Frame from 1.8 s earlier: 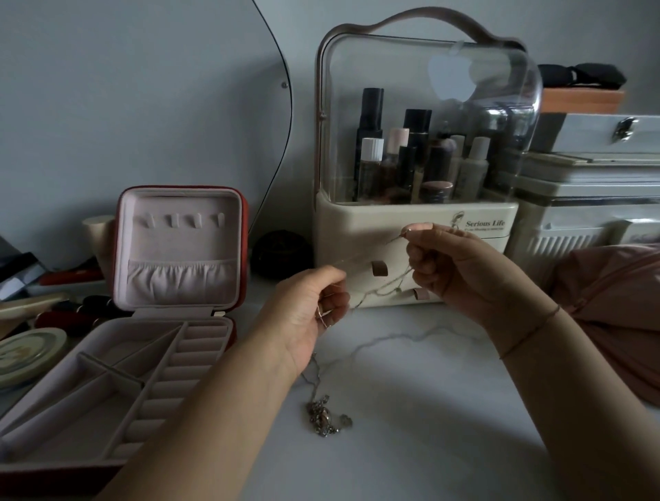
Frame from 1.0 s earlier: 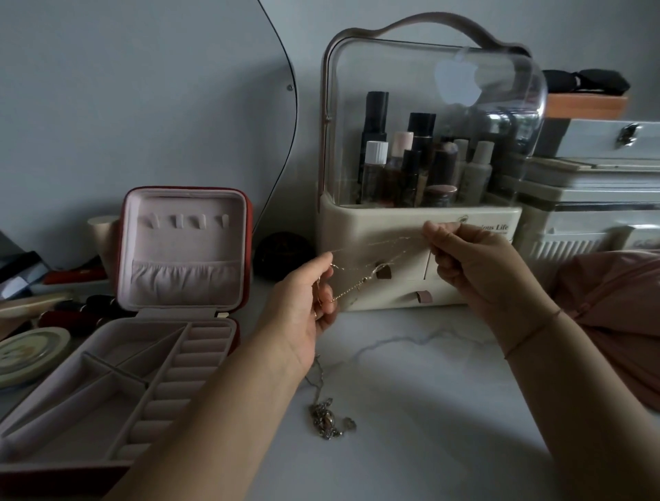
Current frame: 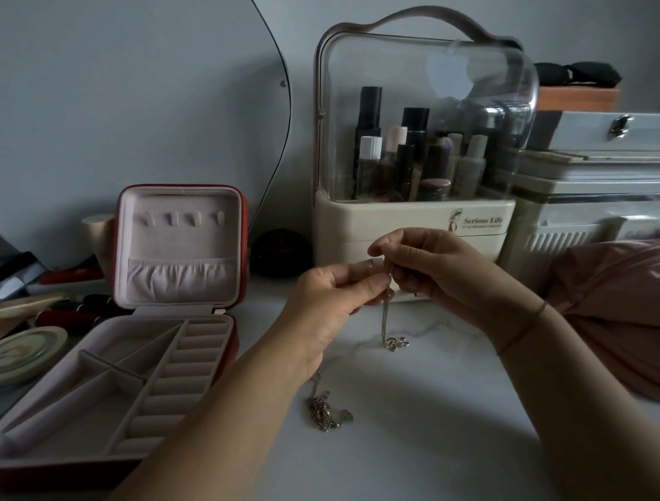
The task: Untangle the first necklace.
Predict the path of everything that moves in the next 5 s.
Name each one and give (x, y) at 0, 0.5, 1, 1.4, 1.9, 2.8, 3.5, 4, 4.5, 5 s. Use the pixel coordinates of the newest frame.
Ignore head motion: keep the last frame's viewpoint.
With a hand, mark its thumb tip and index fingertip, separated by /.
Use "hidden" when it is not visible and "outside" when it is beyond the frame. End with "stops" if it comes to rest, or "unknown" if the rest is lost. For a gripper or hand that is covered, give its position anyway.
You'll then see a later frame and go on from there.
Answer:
thin tangled chain necklace with gold and silver charms: (386, 310) (371, 314) (375, 312) (374, 312) (379, 311) (383, 293) (376, 285) (397, 288) (376, 313) (372, 318)
left hand: (390, 275)/(392, 269) (372, 271)/(383, 275) (371, 262)/(380, 268) (372, 257)/(381, 270) (369, 270)/(378, 276) (336, 239)/(335, 253) (315, 247)/(317, 264) (359, 286)/(363, 300) (387, 268)/(391, 266) (389, 281)/(394, 277)
right hand: (385, 248)/(370, 255) (381, 279)/(370, 274) (384, 269)/(389, 268) (378, 283)/(370, 267) (392, 257)/(387, 255) (384, 276)/(380, 270) (432, 210)/(426, 227) (430, 209)/(418, 213) (392, 242)/(386, 249) (384, 260)/(372, 260)

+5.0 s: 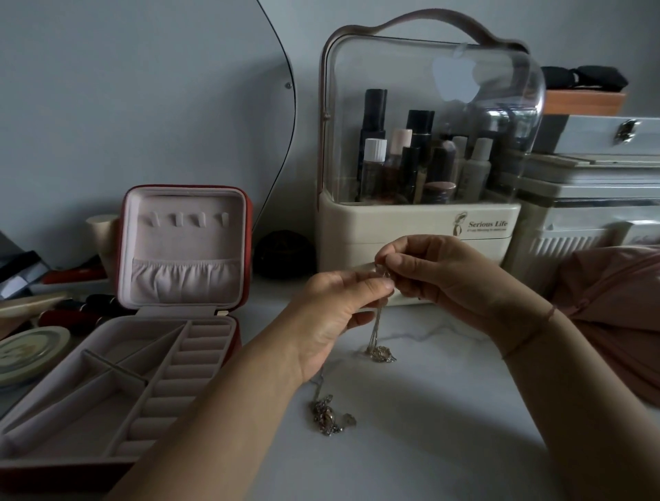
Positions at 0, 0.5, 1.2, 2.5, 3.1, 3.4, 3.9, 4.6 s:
thin tangled chain necklace with gold and silver charms: (376, 321) (373, 319) (376, 315) (377, 302) (388, 288) (383, 288) (382, 311) (376, 325)
left hand: (393, 284)/(398, 281) (378, 279)/(380, 278) (369, 272)/(378, 277) (334, 257)/(335, 264) (345, 270)/(337, 282) (350, 277)/(354, 290) (381, 264)/(396, 276) (387, 286)/(397, 289)
right hand: (389, 263)/(377, 263) (382, 284)/(379, 270) (408, 257)/(416, 245) (414, 238)/(423, 230) (430, 229)/(437, 221) (426, 221)/(435, 216) (399, 259)/(387, 258) (391, 271)/(376, 273)

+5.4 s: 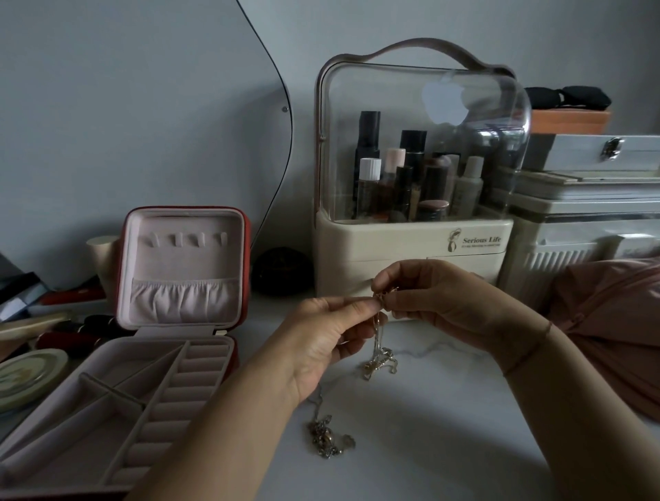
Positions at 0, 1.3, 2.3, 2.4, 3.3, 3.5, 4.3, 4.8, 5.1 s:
left hand: (379, 307)/(383, 309) (382, 306)/(390, 309) (381, 309)/(386, 309) (382, 306)/(384, 305) (383, 303)/(386, 309) (387, 308)/(389, 313) (387, 308)/(387, 301) (378, 304)/(386, 313) (355, 290)/(368, 297)
right hand: (385, 305)/(372, 293) (387, 304)/(372, 301) (387, 310)/(374, 301) (382, 309)/(375, 302) (381, 303)/(381, 300) (385, 290)/(388, 288) (386, 306)/(378, 300) (384, 313)/(377, 310) (390, 302)/(387, 301)

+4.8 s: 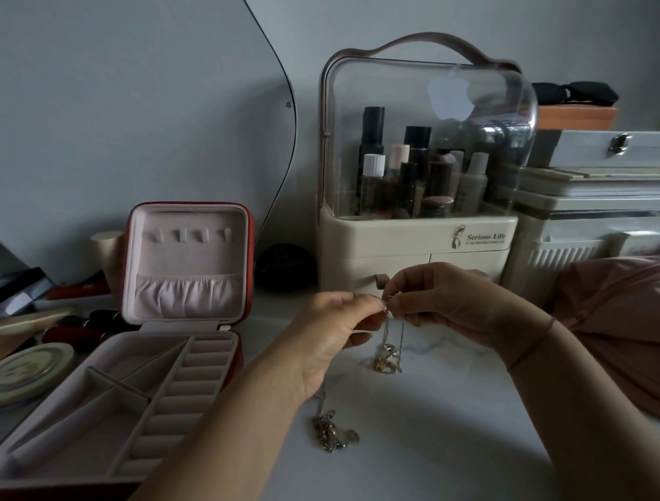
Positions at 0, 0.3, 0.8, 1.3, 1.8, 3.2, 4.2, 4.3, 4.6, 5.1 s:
thin tangled chain necklace with gold and silver charms: (389, 339) (388, 330) (387, 324) (388, 316) (396, 313) (383, 306) (366, 296) (365, 293) (378, 288) (390, 274)
left hand: (381, 300)/(389, 309) (359, 286)/(371, 293) (342, 268)/(336, 277) (370, 304)/(366, 306) (403, 323)/(395, 309) (394, 303)/(388, 309) (344, 294)/(345, 296) (338, 295)/(338, 297) (335, 294)/(334, 299) (347, 299)/(351, 308)
right hand: (388, 309)/(380, 306) (394, 298)/(390, 297) (406, 307)/(404, 305) (407, 275)/(403, 273) (397, 265)/(401, 267) (403, 264)/(417, 276) (412, 266)/(426, 276) (415, 266)/(428, 274) (425, 249)/(439, 261) (447, 218)/(447, 225)

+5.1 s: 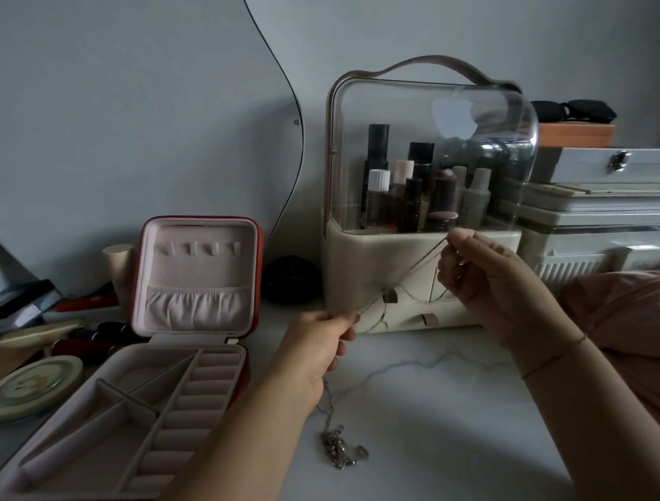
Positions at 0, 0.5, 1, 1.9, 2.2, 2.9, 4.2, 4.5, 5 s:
thin tangled chain necklace with gold and silver charms: (397, 288) (404, 295) (386, 344) (374, 312) (392, 322) (400, 347) (371, 357) (370, 356) (377, 356)
left hand: (354, 313)/(358, 321) (374, 312)/(373, 307) (399, 306)/(397, 295) (351, 281)/(350, 301) (352, 300)/(357, 319) (381, 301)/(395, 316) (382, 297)/(385, 306) (378, 297)/(387, 307) (385, 304)/(391, 306)
right hand: (453, 234)/(453, 241) (430, 261)/(426, 273) (412, 278)/(412, 292) (419, 282)/(423, 295) (437, 254)/(436, 261) (400, 300)/(383, 301) (379, 321)/(372, 304) (394, 292)/(386, 292) (394, 296)/(379, 300)

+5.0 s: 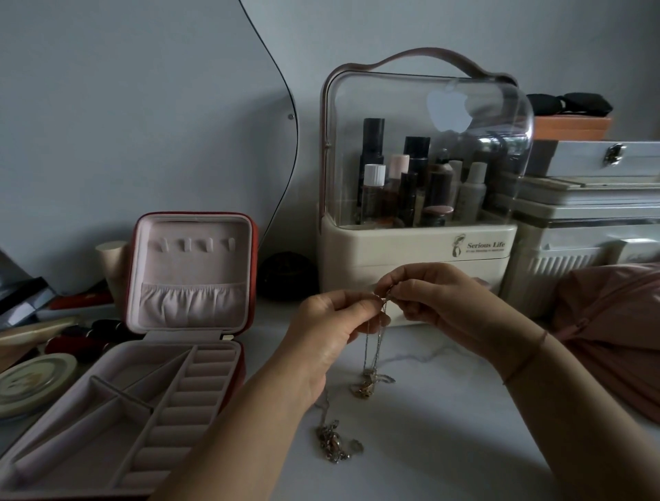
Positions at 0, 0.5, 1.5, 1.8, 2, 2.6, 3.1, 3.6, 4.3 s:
left hand: (380, 299)/(386, 300) (375, 295)/(387, 302) (381, 290)/(388, 293) (375, 292)/(384, 294) (374, 295)/(382, 303) (378, 294)/(380, 292) (399, 295)/(394, 290) (389, 297)/(391, 298) (388, 299)/(394, 300)

